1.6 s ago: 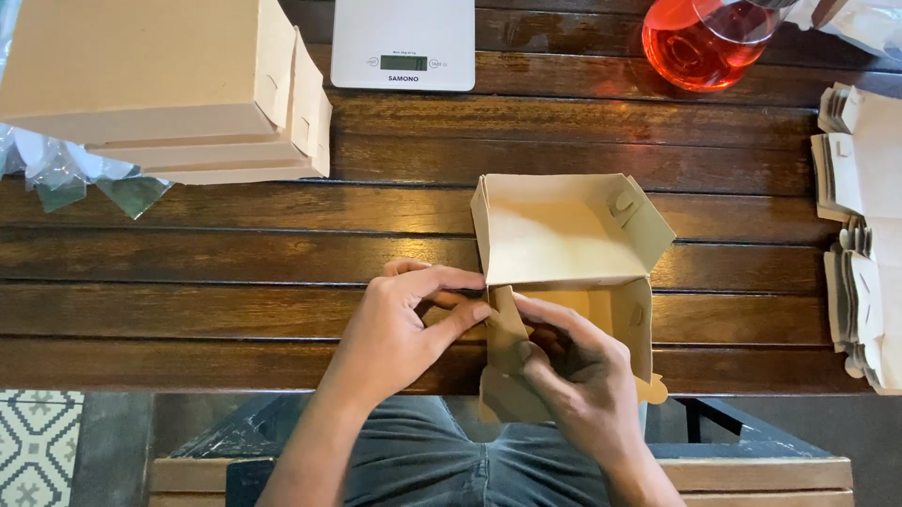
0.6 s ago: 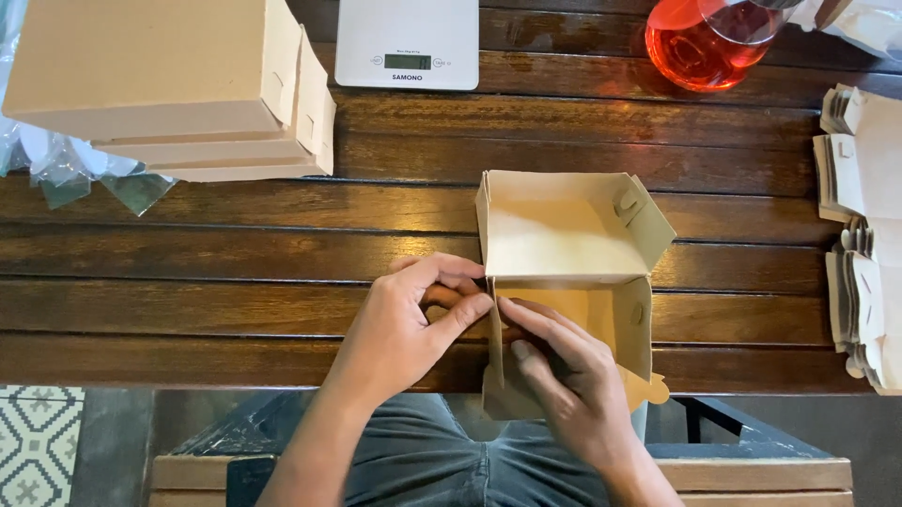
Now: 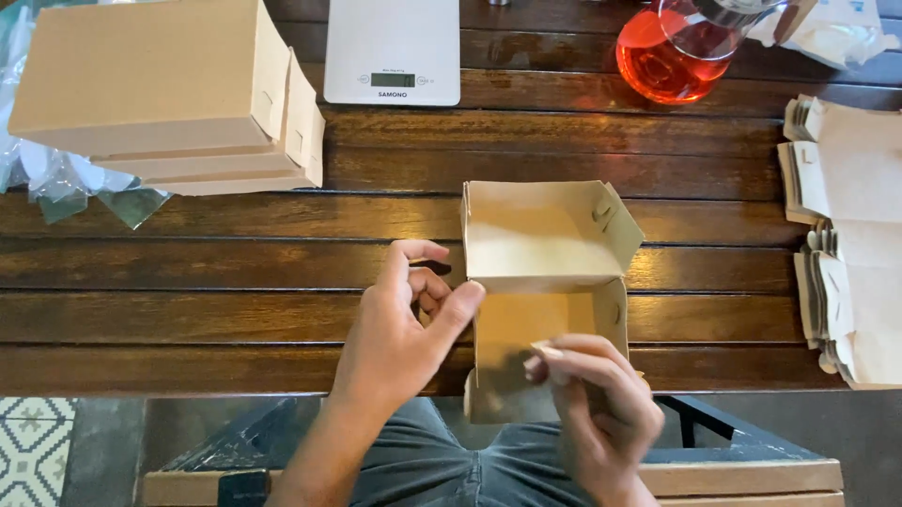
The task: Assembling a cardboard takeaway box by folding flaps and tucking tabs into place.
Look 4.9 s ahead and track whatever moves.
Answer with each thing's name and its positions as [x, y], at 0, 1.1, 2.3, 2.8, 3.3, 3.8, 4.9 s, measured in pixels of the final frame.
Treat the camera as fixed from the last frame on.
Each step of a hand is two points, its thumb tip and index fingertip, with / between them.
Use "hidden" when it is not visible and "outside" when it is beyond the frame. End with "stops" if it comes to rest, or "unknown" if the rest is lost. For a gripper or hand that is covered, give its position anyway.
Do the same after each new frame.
brown cardboard takeaway box: [547, 292] [549, 255] [546, 255] [551, 237] [554, 227] [560, 224] [576, 226]
left hand: [472, 290]/[449, 264] [506, 316]/[422, 204] [504, 386]/[455, 274] [496, 348]/[469, 275] [636, 309]/[637, 260] [610, 290]/[599, 188] [625, 290]/[589, 181]
right hand: [557, 370]/[541, 361] [647, 291]/[702, 196] [603, 386]/[637, 285] [610, 339]/[617, 292] [612, 325]/[634, 275] [612, 326]/[616, 300] [613, 333]/[613, 299]

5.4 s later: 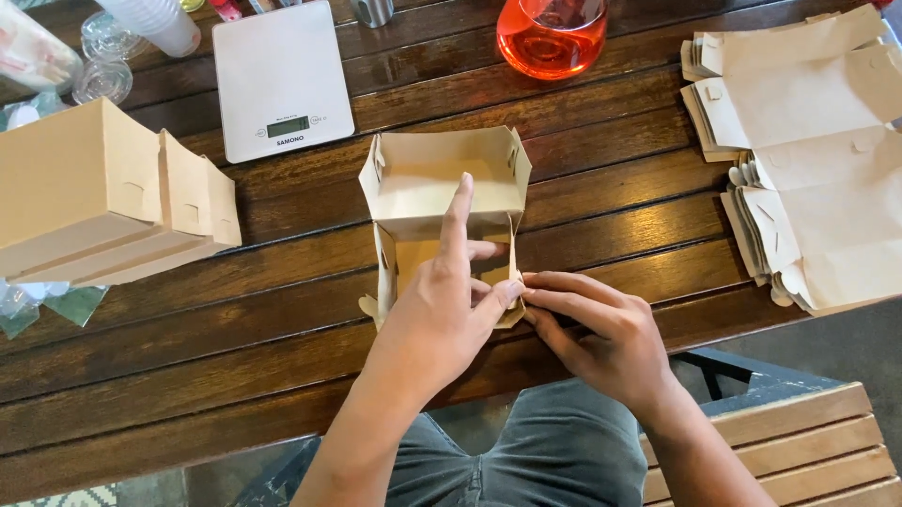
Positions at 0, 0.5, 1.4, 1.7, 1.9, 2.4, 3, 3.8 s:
brown cardboard takeaway box: [444, 230] [447, 228] [451, 224] [451, 227] [450, 226] [432, 228] [419, 234] [386, 244]
left hand: [524, 284]/[466, 175] [516, 282]/[463, 177] [524, 273]/[470, 181] [511, 276]/[477, 184] [507, 278]/[481, 185] [339, 288]/[340, 247] [367, 330]/[349, 266] [437, 306]/[448, 277]
right hand: [529, 315]/[520, 296] [521, 316]/[529, 286] [525, 315]/[525, 285] [529, 313]/[527, 284] [527, 310]/[526, 285] [573, 278]/[555, 270] [355, 338]/[381, 274] [498, 314]/[502, 262]

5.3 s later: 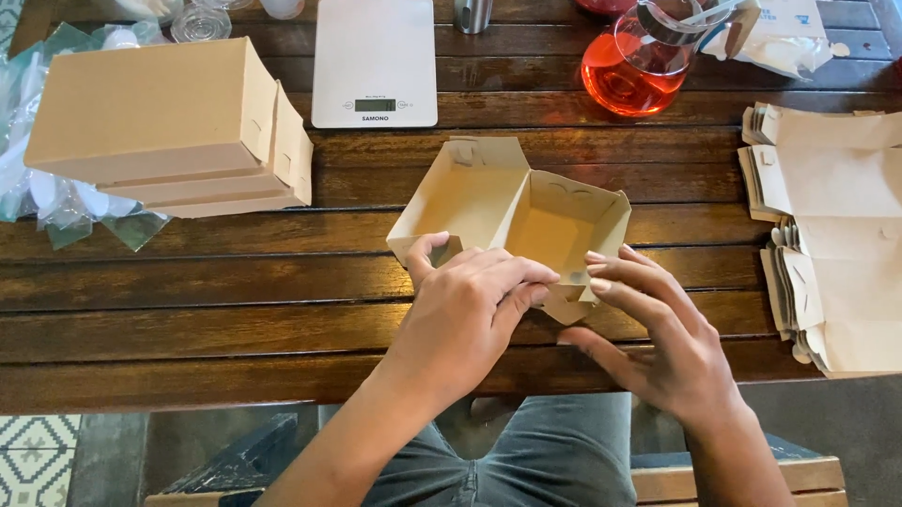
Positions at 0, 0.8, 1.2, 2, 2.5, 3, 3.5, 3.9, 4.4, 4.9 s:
left hand: [546, 286]/[553, 286] [546, 285]/[553, 291] [549, 285]/[555, 292] [525, 309]/[544, 302] [504, 351]/[479, 322] [450, 325]/[453, 316] [450, 323]/[451, 312] [449, 320]/[450, 309] [448, 318]/[450, 298] [453, 317]/[455, 297]
right hand: [568, 344]/[598, 288] [566, 320]/[574, 306] [567, 304]/[571, 308] [571, 325]/[559, 296] [595, 293]/[583, 263] [568, 313]/[569, 275] [565, 313]/[575, 291] [560, 315]/[570, 296] [560, 313]/[570, 273] [551, 317]/[569, 273]

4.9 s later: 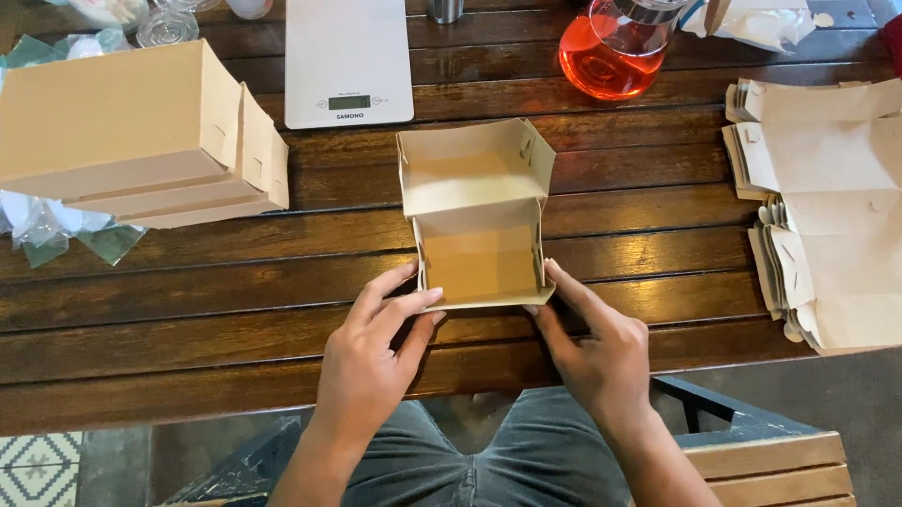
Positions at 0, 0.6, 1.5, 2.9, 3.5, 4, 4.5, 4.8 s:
left hand: [436, 316]/[437, 295] [461, 322]/[446, 290] [527, 309]/[543, 251] [551, 299]/[582, 263] [557, 303]/[585, 260] [554, 300]/[584, 258] [432, 123]/[376, 85] [431, 147]/[399, 102]
right hand: [538, 309]/[554, 264] [538, 312]/[561, 281] [565, 304]/[554, 276] [566, 302]/[568, 296] [564, 302]/[569, 297] [558, 302]/[563, 302] [592, 171]/[619, 135] [514, 151]/[527, 91]

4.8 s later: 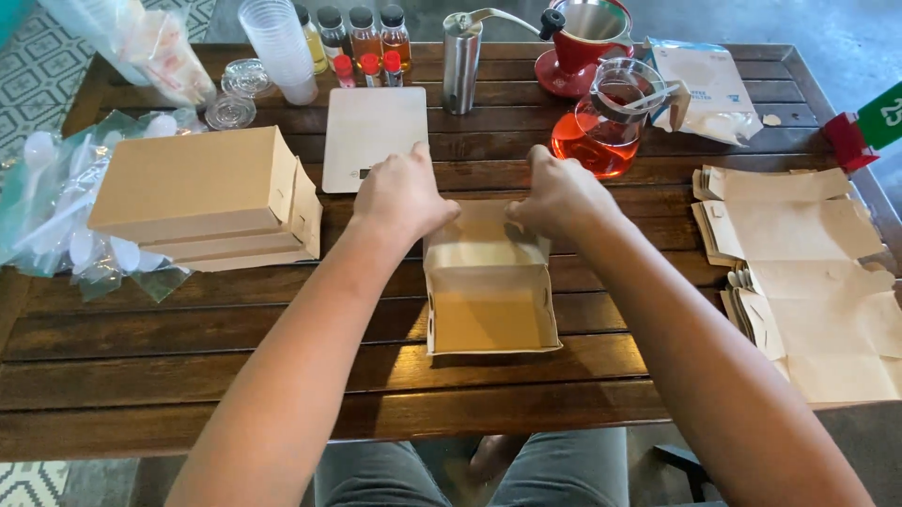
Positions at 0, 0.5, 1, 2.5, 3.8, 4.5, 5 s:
brown cardboard takeaway box: [488, 276] [487, 265] [491, 288] [482, 306] [473, 325] [468, 323] [501, 325]
left hand: [447, 210]/[422, 174] [423, 196]/[423, 138] [424, 287]/[445, 228] [455, 380]/[445, 341] [467, 348]/[436, 291] [486, 366]/[436, 280] [496, 391]/[458, 276]
right hand: [516, 216]/[527, 169] [540, 195]/[541, 151] [575, 274]/[556, 244] [479, 375]/[504, 293] [505, 355]/[513, 342] [517, 361]/[516, 352] [550, 346]/[530, 286]

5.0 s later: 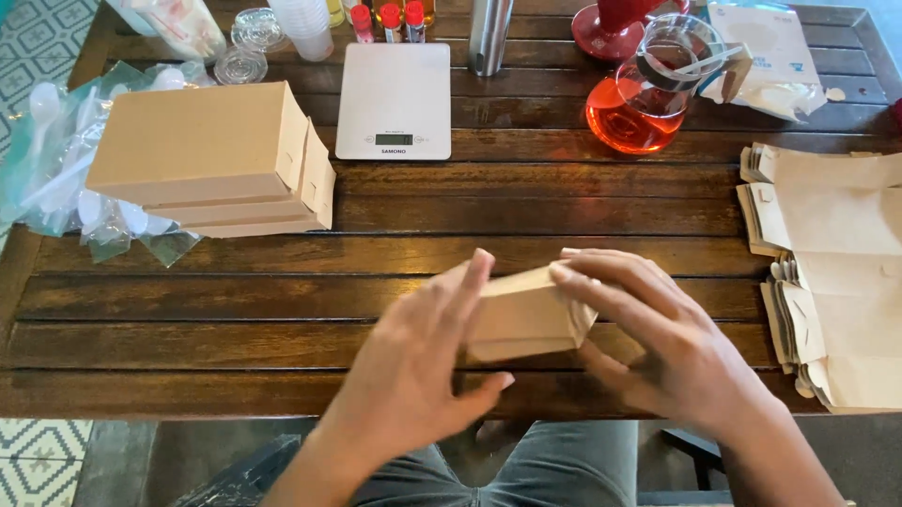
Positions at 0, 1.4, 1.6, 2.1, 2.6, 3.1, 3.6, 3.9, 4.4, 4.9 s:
brown cardboard takeaway box: [521, 313] [496, 289] [491, 290] [494, 295] [497, 296] [457, 258] [402, 190] [388, 187] stops
left hand: [513, 383]/[479, 259] [479, 346]/[477, 281] [465, 327]/[455, 263] [465, 327]/[455, 264] [480, 346]/[451, 271] [428, 304]/[372, 244] [414, 291]/[363, 231] [437, 297]/[409, 239] [460, 307]/[444, 264] [475, 283]/[466, 254]
right hand: [576, 339]/[560, 274] [523, 346]/[538, 276] [539, 335]/[538, 278] [541, 337]/[545, 275] [530, 348]/[556, 276] [501, 308]/[509, 270] [453, 228]/[451, 201] [452, 234]/[448, 192] [460, 231]/[456, 196] [477, 212]/[478, 181]

